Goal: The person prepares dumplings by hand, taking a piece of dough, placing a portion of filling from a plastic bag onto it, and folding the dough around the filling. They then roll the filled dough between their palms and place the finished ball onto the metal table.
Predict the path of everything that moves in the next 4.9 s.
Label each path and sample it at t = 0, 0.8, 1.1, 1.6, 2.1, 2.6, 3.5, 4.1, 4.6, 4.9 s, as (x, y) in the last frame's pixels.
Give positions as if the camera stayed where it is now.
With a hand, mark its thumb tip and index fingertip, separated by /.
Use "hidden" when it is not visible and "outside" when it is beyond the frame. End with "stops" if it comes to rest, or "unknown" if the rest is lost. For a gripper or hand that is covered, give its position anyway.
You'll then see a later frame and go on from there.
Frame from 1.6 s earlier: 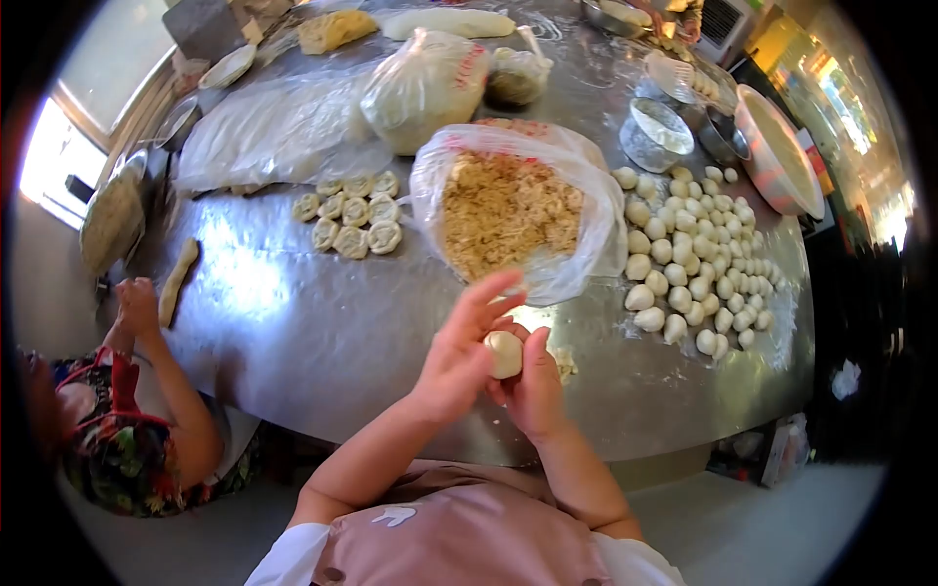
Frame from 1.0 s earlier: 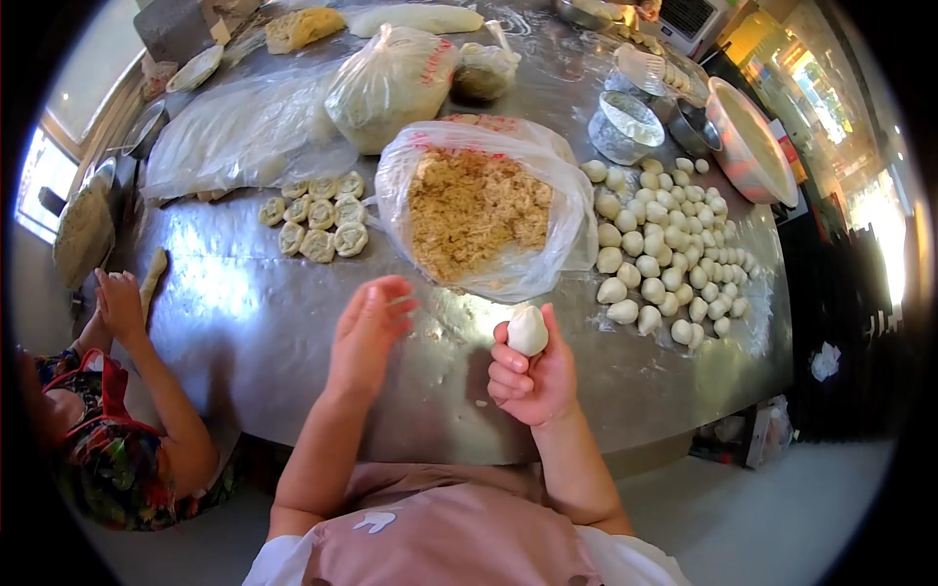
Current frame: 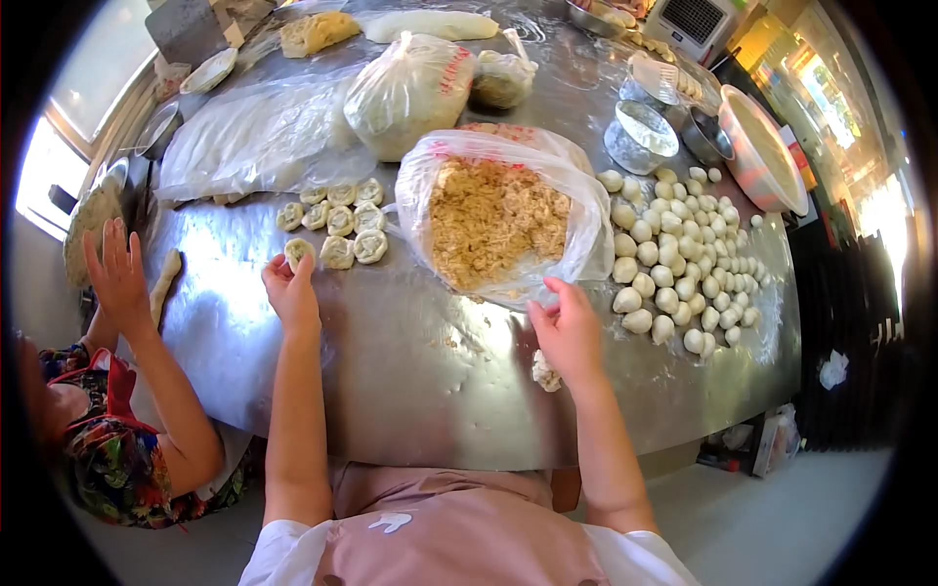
round dough piece: (299, 253) (430, 331) (451, 316) (436, 305) (437, 315) (429, 335) hidden hidden hidden hidden
pinch of golden filling: hidden (534, 250) (512, 251) (450, 304) (446, 314) hidden hidden hidden hidden hidden
left hand: (303, 256)/(293, 257) (434, 324)/(443, 305) (452, 307)/(464, 293) (448, 300)/(455, 285) (432, 301)/(450, 288) (446, 327)/(465, 311) (459, 349)/(468, 324) (478, 394)/(435, 306) (481, 432)/(477, 354) (481, 400)/(484, 363)
right hand: (534, 306)/(549, 281) (525, 253)/(535, 242) (514, 257)/(510, 248) (458, 315)/(455, 297) (492, 286)/(500, 263) (423, 374)/(438, 311) (507, 320)/(468, 285) (436, 351)/(453, 312) (459, 346)/(462, 302) (481, 345)/(467, 310)

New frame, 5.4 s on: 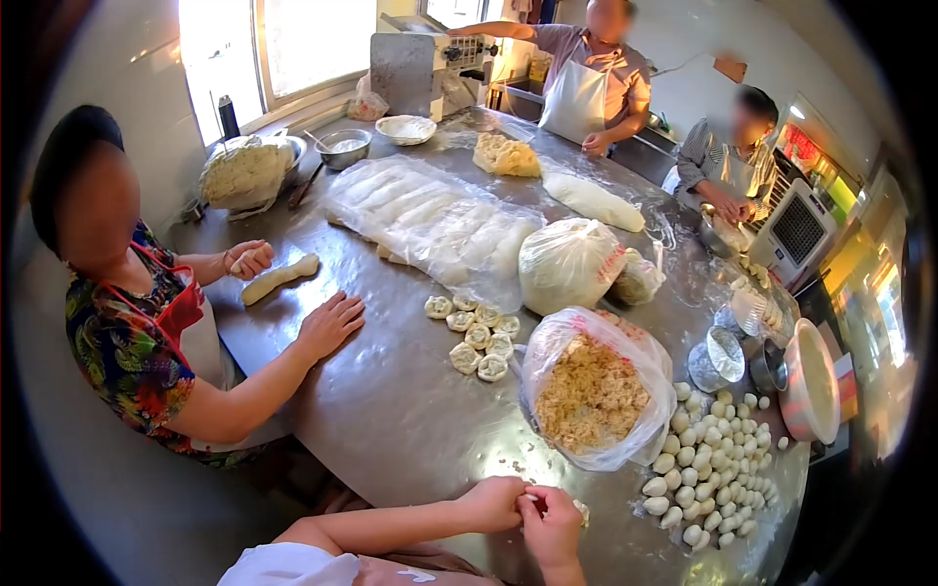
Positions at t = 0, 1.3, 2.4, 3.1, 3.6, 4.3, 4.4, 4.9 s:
round dough piece: (438, 306) (438, 306) (438, 306) (438, 306) (421, 331) (510, 459) (510, 462) (508, 469)
left hand: (524, 510)/(527, 501) (532, 463)/(553, 463) (451, 384)/(439, 365) (444, 315)/(418, 305) (426, 331)/(418, 321) (515, 445)/(526, 448) (515, 452)/(526, 451) (516, 466)/(524, 459)
right hand: (522, 500)/(532, 493) (527, 490)/(524, 475) (758, 469)/(739, 450) (559, 486)/(569, 473) (575, 435)/(592, 423) (606, 421)/(607, 418) (597, 428)/(605, 423) (591, 429)/(600, 425)

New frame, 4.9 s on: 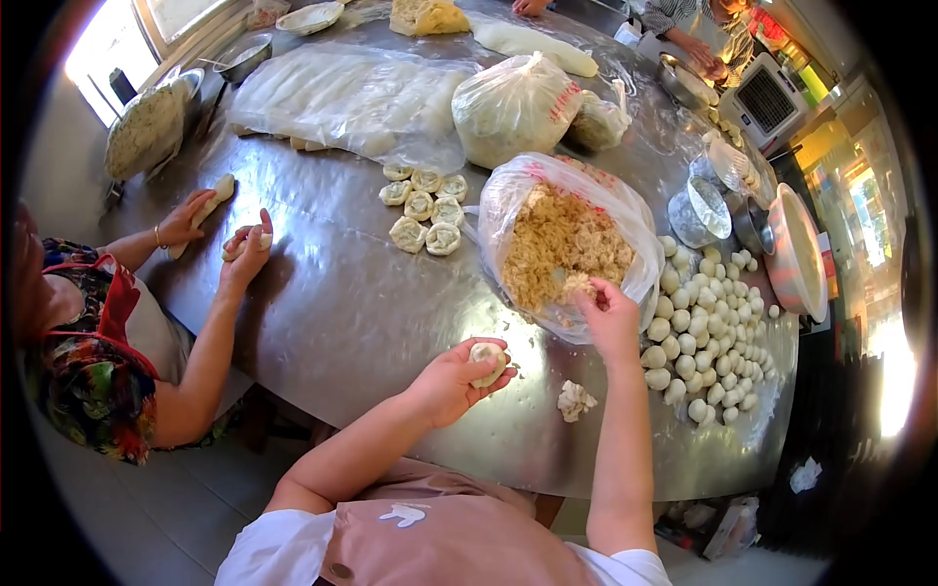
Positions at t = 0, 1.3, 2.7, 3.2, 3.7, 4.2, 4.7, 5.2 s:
round dough piece: (487, 363) (495, 332) hidden hidden hidden (495, 360) (481, 367) (477, 358)
pinch of golden filling: (577, 286) (500, 330) hidden hidden hidden hidden hidden hidden
left hand: (496, 358)/(503, 346) (492, 316)/(509, 308) (514, 349)/(528, 331) (510, 331)/(507, 293) (509, 323)/(526, 341) (504, 346)/(520, 335) (505, 357)/(523, 357) (479, 333)/(508, 336)
right hand: (575, 298)/(585, 291) (541, 314)/(566, 276) (562, 336)/(518, 299) (525, 338)/(521, 318) (576, 345)/(555, 292) (528, 356)/(488, 352) (514, 378)/(489, 350) (525, 360)/(478, 349)

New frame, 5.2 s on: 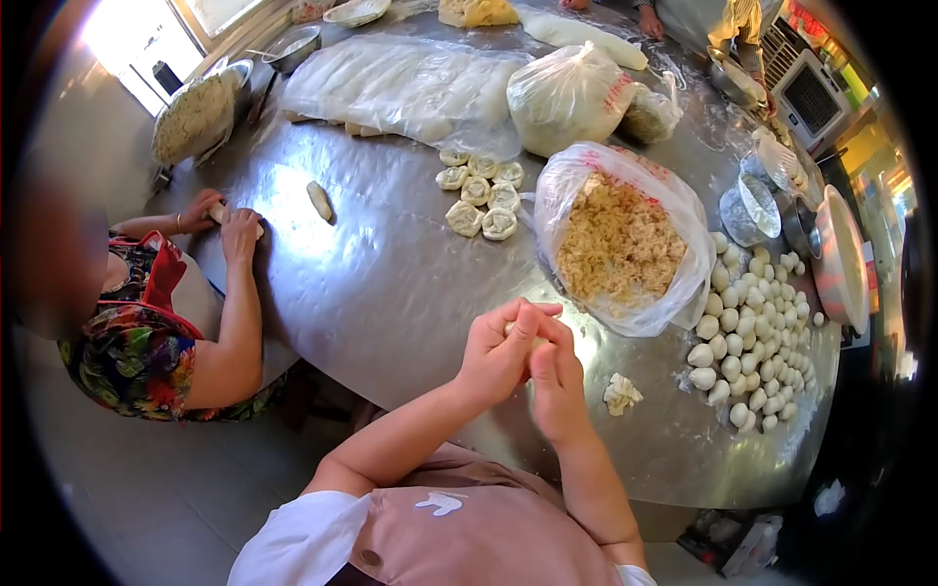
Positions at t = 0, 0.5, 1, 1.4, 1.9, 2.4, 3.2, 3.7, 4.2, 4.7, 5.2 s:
round dough piece: (525, 337) (534, 334) (542, 343) (559, 342) (591, 365) hidden hidden hidden hidden hidden hidden
round dough piece: (465, 218) (465, 218) (465, 218) (465, 218) (465, 218) (465, 218) (454, 249) (524, 307) (553, 308) (543, 307) (556, 317)
pinch of golden filling: hidden hidden hidden hidden hidden hidden hidden (625, 282) (568, 312) (549, 301) hidden
left hand: (529, 312)/(557, 318) (521, 295)/(556, 293) (538, 292)/(570, 320) (502, 276)/(560, 285) (550, 329)/(564, 323) (505, 302)/(491, 274) (462, 245)/(451, 233) (527, 292)/(536, 282) (555, 300)/(563, 292) (549, 300)/(555, 286) (552, 297)/(569, 294)
right hand: (574, 341)/(526, 330) (573, 322)/(522, 335) (579, 319)/(524, 342) (592, 317)/(542, 337) (626, 341)/(587, 352) (773, 329)/(756, 308) (598, 288)/(619, 269) (622, 281)/(628, 276) (565, 316)/(573, 298) (571, 315)/(577, 293) (526, 343)/(568, 279)

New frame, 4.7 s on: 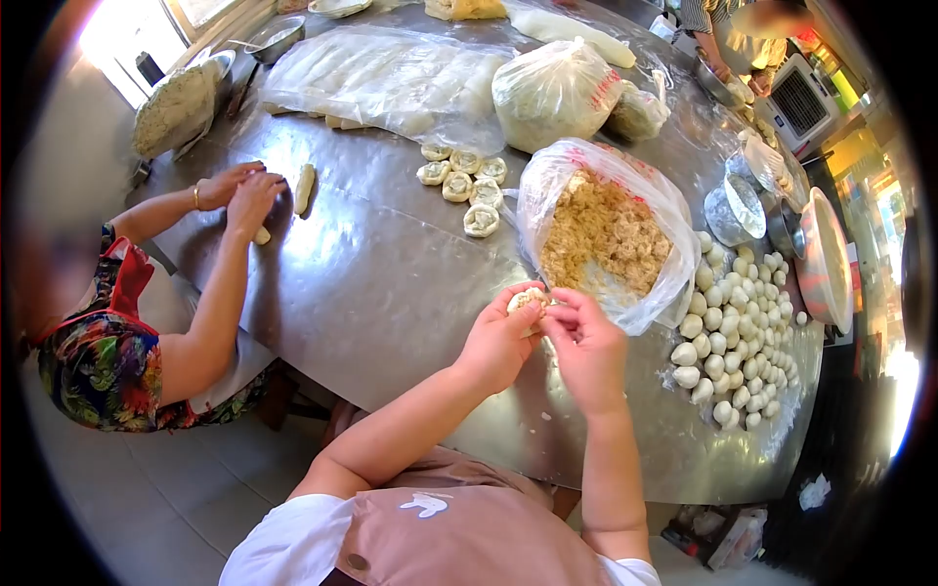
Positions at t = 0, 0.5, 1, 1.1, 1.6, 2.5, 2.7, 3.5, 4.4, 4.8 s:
round dough piece: (528, 308) (542, 319) (536, 339) (540, 337) (559, 327) hidden hidden hidden (501, 396) (531, 353)
left hand: (534, 301)/(539, 286) (537, 298)/(554, 295) (539, 327)/(553, 309) (544, 327)/(559, 311) (555, 328)/(570, 304) (580, 438)/(578, 337) (568, 435)/(578, 354) (533, 375)/(539, 356) (516, 340)/(500, 386) (498, 308)/(544, 326)
right hand: (557, 316)/(563, 294) (511, 346)/(554, 280) (544, 335)/(538, 308) (545, 331)/(542, 305) (617, 311)/(583, 272) (556, 320)/(572, 289) (566, 317)/(569, 291) (527, 369)/(536, 358) (611, 395)/(622, 377) (536, 355)/(544, 333)

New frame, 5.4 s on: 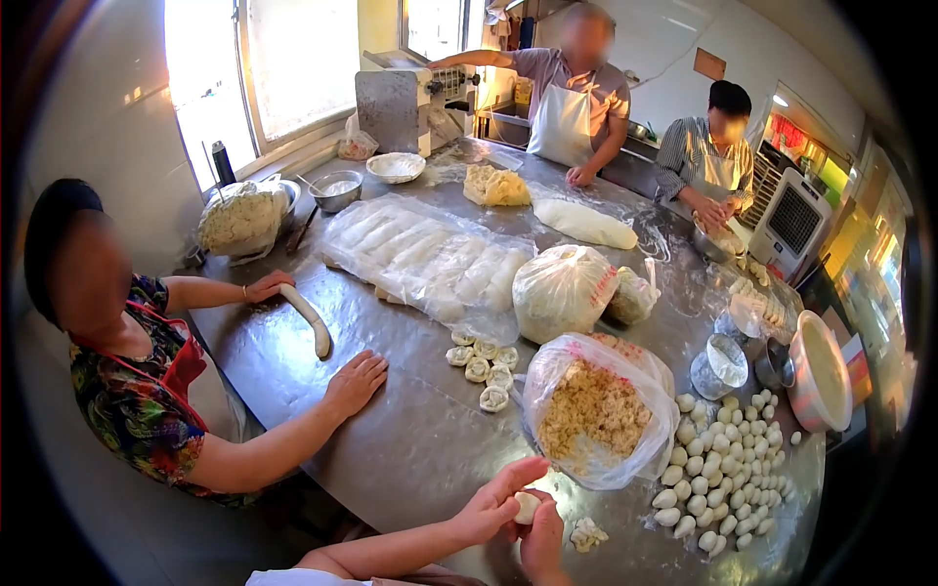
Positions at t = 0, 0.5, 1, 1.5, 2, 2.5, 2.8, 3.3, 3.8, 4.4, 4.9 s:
round dough piece: (526, 507) (567, 515) hidden hidden hidden hidden hidden hidden hidden hidden hidden
round dough piece: (459, 355) (459, 355) (459, 355) (459, 355) (455, 364) (448, 450) (473, 479) (516, 488) (526, 474) (529, 480) (541, 481)
pinch of golden filling: hidden hidden hidden hidden hidden hidden hidden (594, 448) (537, 474) (534, 481) hidden
left hand: (528, 493)/(546, 487) (516, 495)/(532, 466) (477, 450)/(454, 419) (460, 370)/(436, 357) (465, 370)/(447, 358) (450, 441)/(455, 431) (476, 472)/(488, 465) (523, 478)/(531, 470) (530, 462)/(540, 458) (534, 469)/(549, 461) (538, 489)/(553, 475)
right hand: (552, 504)/(517, 497) (606, 503)/(570, 506) (643, 487)/(631, 478) (497, 517)/(501, 512) (499, 512)/(504, 510) (558, 462)/(566, 452) (562, 450)/(571, 436) (590, 451)/(596, 445) (538, 480)/(542, 470) (531, 502)/(564, 462) (544, 486)/(539, 478)

